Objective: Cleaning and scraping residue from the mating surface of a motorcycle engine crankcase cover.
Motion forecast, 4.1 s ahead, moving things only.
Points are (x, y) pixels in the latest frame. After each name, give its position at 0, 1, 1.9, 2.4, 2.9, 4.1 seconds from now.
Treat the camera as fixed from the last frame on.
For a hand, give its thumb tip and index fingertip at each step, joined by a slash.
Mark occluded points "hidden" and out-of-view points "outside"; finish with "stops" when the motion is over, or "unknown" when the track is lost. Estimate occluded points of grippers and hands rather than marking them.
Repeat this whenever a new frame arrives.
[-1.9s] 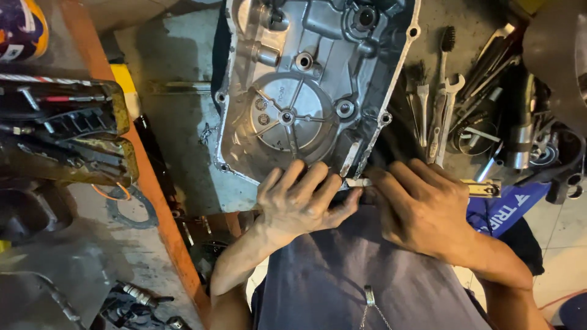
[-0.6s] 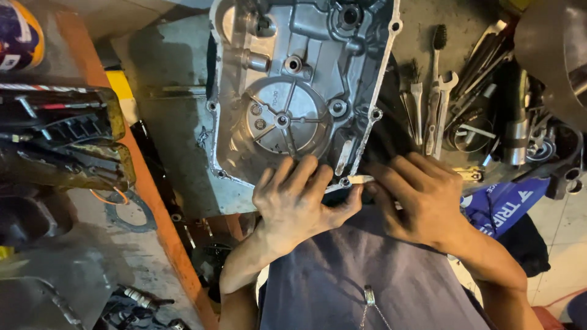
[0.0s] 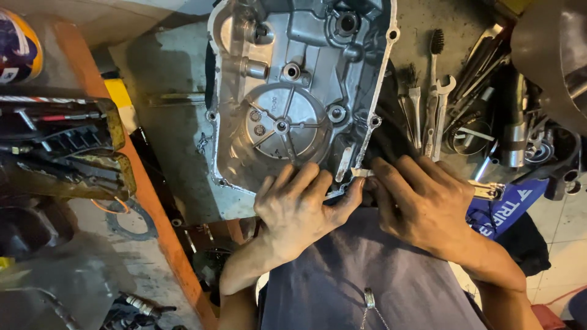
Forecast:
yellow utility knife: (427, 182) (430, 178) (436, 147) (430, 175) (432, 175) (434, 157)
left hand: (357, 182)/(323, 190) (358, 179)/(343, 137) (372, 152)/(350, 144) (361, 175)/(342, 135) (363, 171)/(344, 135) (369, 165)/(335, 146)
right hand: (382, 185)/(376, 158) (380, 182)/(374, 158) (388, 138)/(391, 123) (382, 176)/(384, 160) (380, 170)/(384, 153) (391, 147)/(393, 137)

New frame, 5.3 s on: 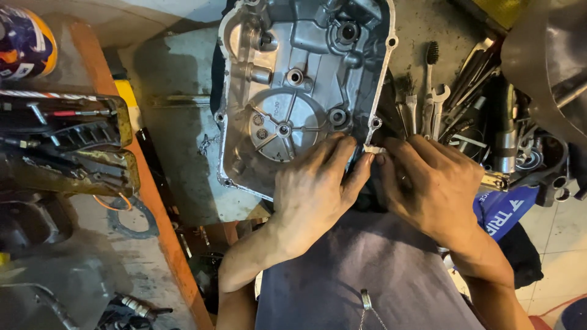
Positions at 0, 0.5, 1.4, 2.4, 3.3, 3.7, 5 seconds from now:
yellow utility knife: (435, 166) (437, 160) (440, 153) (454, 134) (433, 170) (435, 169) (439, 160)
left hand: (366, 159)/(349, 146) (371, 153)/(355, 150) (374, 153)/(355, 154) (377, 158)/(352, 159) stops
right hand: (386, 159)/(388, 145) (387, 151)/(394, 139) (390, 138)/(397, 127) (428, 118)/(424, 114) (384, 156)/(388, 149) (389, 153)/(395, 146) (387, 160)/(395, 151)

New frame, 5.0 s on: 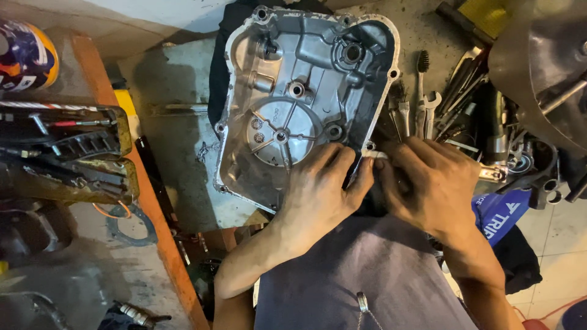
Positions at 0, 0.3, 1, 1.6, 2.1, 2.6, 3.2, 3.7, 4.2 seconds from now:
yellow utility knife: (434, 164) (434, 167) (431, 162) (434, 159) (438, 171) (440, 156) (445, 152) (458, 137) (441, 146)
right hand: (384, 164)/(391, 155) (382, 162)/(390, 156) (384, 156)/(394, 153) (385, 171)/(393, 160) (390, 168)/(394, 156) (392, 164)/(406, 160) (389, 159)/(395, 152) (419, 120)/(423, 126) (388, 138)/(396, 136)

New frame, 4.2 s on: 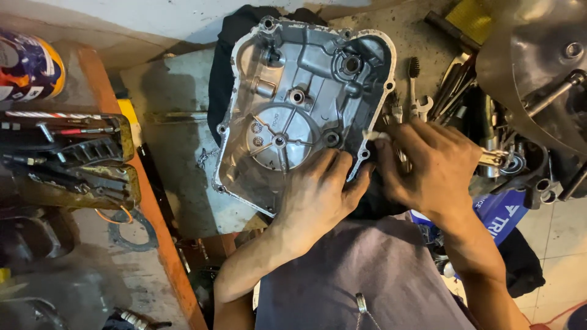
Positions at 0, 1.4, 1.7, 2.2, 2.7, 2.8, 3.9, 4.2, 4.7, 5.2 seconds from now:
silver crankcase cover: (299, 115) (300, 142) (300, 142) (300, 142) (300, 113) (302, 114) (314, 109) (314, 109) (321, 108) (311, 104)
yellow utility knife: (434, 148) (436, 186) (428, 179) (414, 177) (431, 139) (435, 139) (438, 158) (433, 172) (423, 186) (424, 201)
left hand: (365, 173)/(349, 168) (229, 214)/(218, 220) (200, 160)/(185, 163) (192, 158)/(190, 149) (322, 196)/(311, 194) (330, 198)/(318, 198) (350, 196)/(335, 200) (351, 194)/(335, 199) (351, 196)/(338, 201) (374, 201)/(340, 190)
right hand: (382, 140)/(390, 138) (394, 176)/(430, 165) (399, 176)/(424, 165) (389, 173)/(387, 165) (387, 131)/(394, 137) (387, 133)/(392, 136) (390, 155)/(398, 160) (388, 172)/(397, 174) (392, 180)/(396, 185) (397, 197)/(388, 174)

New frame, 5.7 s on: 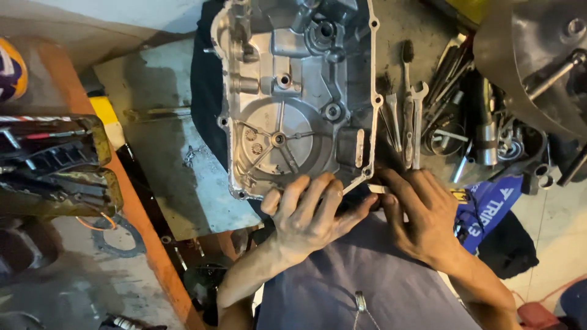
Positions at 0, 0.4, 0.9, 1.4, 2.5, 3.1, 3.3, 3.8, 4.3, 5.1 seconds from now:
silver crankcase cover: (297, 96) (295, 97) (295, 98) (298, 98) (294, 102) (298, 101) (298, 101) (301, 100) (304, 96) (313, 93)
yellow utility knife: (418, 193) (415, 191) (415, 194) (416, 191) (416, 201) (417, 197) (418, 196) (418, 198) (415, 185) (412, 183)
left hand: (372, 198)/(333, 189) (362, 193)/(335, 188) (359, 195)/(336, 191) (361, 193)/(340, 196) (367, 193)/(340, 189) (364, 194)/(344, 190) (363, 192)/(343, 191) (364, 193)/(341, 198) (367, 192)/(331, 195) (360, 202)/(318, 195)
right hand: (388, 194)/(385, 168) (376, 190)/(375, 161) (376, 192)/(376, 167) (378, 190)/(376, 168) (381, 194)/(379, 164) (381, 195)/(381, 165) (381, 196)/(379, 167) (383, 198)/(377, 175) (382, 193)/(375, 154) (372, 200)/(369, 164)

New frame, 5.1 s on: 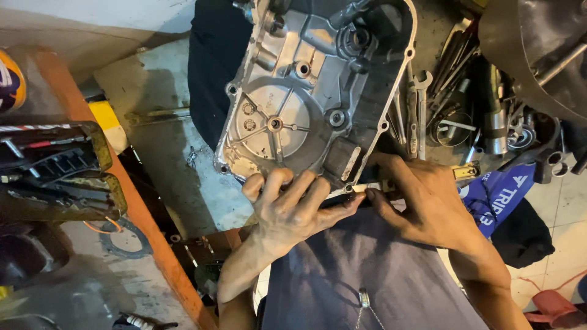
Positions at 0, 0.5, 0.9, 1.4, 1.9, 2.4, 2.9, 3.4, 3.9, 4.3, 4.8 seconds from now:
silver crankcase cover: (312, 90) (312, 91) (310, 92) (307, 92) (310, 91) (308, 92) (310, 93) (299, 93) (296, 94) (304, 93) (301, 94)
yellow utility knife: (416, 180) (415, 178) (412, 179) (411, 179) (413, 178) (415, 178) (416, 180) (414, 176) (408, 190) stops
left hand: (363, 200)/(320, 193) (363, 201)/(318, 193) (361, 200)/(317, 197) (360, 201)/(314, 194) (363, 202)/(317, 201) (359, 198)/(317, 199) (361, 199)/(317, 202) (333, 181)/(312, 194) (355, 202)/(326, 197) (357, 196)/(332, 197) (360, 194)/(330, 198)
right hand: (376, 198)/(372, 161) (375, 195)/(372, 162) (373, 197)/(369, 165) (374, 197)/(369, 161) (372, 196)/(370, 158) (375, 195)/(369, 159) (378, 198)/(372, 162) (388, 181)/(387, 161) (374, 202)/(369, 173) stops

